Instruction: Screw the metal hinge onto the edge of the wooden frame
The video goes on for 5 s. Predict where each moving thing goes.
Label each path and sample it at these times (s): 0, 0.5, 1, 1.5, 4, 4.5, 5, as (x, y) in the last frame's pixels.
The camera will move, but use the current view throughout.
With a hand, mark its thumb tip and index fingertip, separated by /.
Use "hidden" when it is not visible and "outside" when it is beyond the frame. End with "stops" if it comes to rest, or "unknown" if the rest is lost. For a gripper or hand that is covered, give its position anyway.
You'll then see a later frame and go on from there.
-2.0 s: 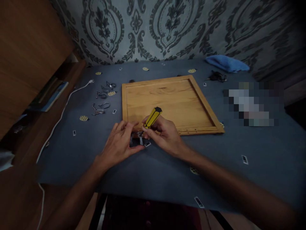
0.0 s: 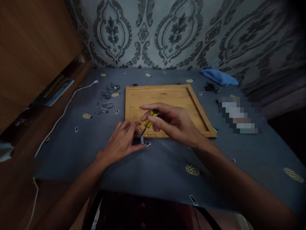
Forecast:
yellow and black screwdriver: (150, 121) (147, 121) (148, 122) (147, 122) (165, 121) (161, 122) (158, 122)
right hand: (145, 118)/(138, 109) (142, 121)/(151, 119) (143, 119)/(141, 116) (142, 119)/(140, 117) (164, 112)/(165, 111) (158, 115)/(158, 113) (156, 118)/(156, 116)

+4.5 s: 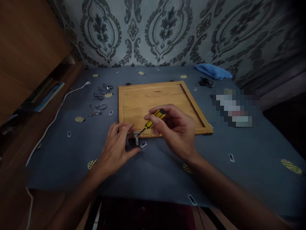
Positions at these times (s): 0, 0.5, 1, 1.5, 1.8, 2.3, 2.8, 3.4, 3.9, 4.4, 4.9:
yellow and black screwdriver: (152, 121) (149, 122) (146, 125) (146, 124) (146, 124) (147, 125) (147, 125) (144, 123) (143, 125) (147, 125) (148, 123)
left hand: (137, 146)/(135, 125) (138, 145)/(136, 126) (137, 145)/(134, 125) (136, 148)/(132, 124) (129, 147)/(128, 123) (130, 145)/(129, 123) (140, 147)/(136, 123) (140, 146)/(137, 124) (139, 145)/(136, 123) (139, 146)/(135, 125) (139, 146)/(134, 126)
right hand: (148, 115)/(149, 113) (146, 118)/(146, 115) (143, 122)/(138, 117) (143, 123)/(139, 117) (143, 123)/(139, 118) (142, 123)/(138, 118) (142, 124)/(138, 118) (142, 124)/(138, 115) (141, 125)/(140, 120) (146, 123)/(148, 117) (148, 119)/(148, 114)

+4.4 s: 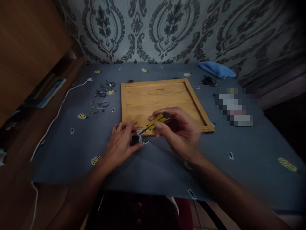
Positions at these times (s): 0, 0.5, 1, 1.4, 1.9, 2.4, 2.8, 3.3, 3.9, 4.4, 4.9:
yellow and black screwdriver: (153, 123) (154, 121) (152, 121) (150, 122) (144, 120) (155, 116) (151, 122) (149, 124) (148, 124) (145, 124) (145, 124)
right hand: (152, 121)/(154, 116) (155, 117)/(154, 112) (153, 117)/(152, 112) (147, 121)/(146, 115) (137, 120)/(135, 115) (149, 113)/(147, 108) (146, 117)/(145, 113) (145, 123)/(141, 116) (143, 125)/(142, 122) (139, 127)/(138, 124) (138, 126)/(134, 114)

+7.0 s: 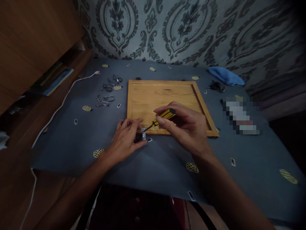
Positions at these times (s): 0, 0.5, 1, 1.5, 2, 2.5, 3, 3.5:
yellow and black screwdriver: (159, 120) (159, 121) (156, 121) (155, 120) (157, 118) (163, 117) (159, 118) (170, 113)
right hand: (154, 117)/(153, 114) (154, 118)/(152, 115) (151, 123)/(145, 116) (151, 120)/(147, 109) (154, 117)/(153, 114) (160, 115)/(159, 111) (156, 116)/(155, 114) (166, 110)/(167, 110)

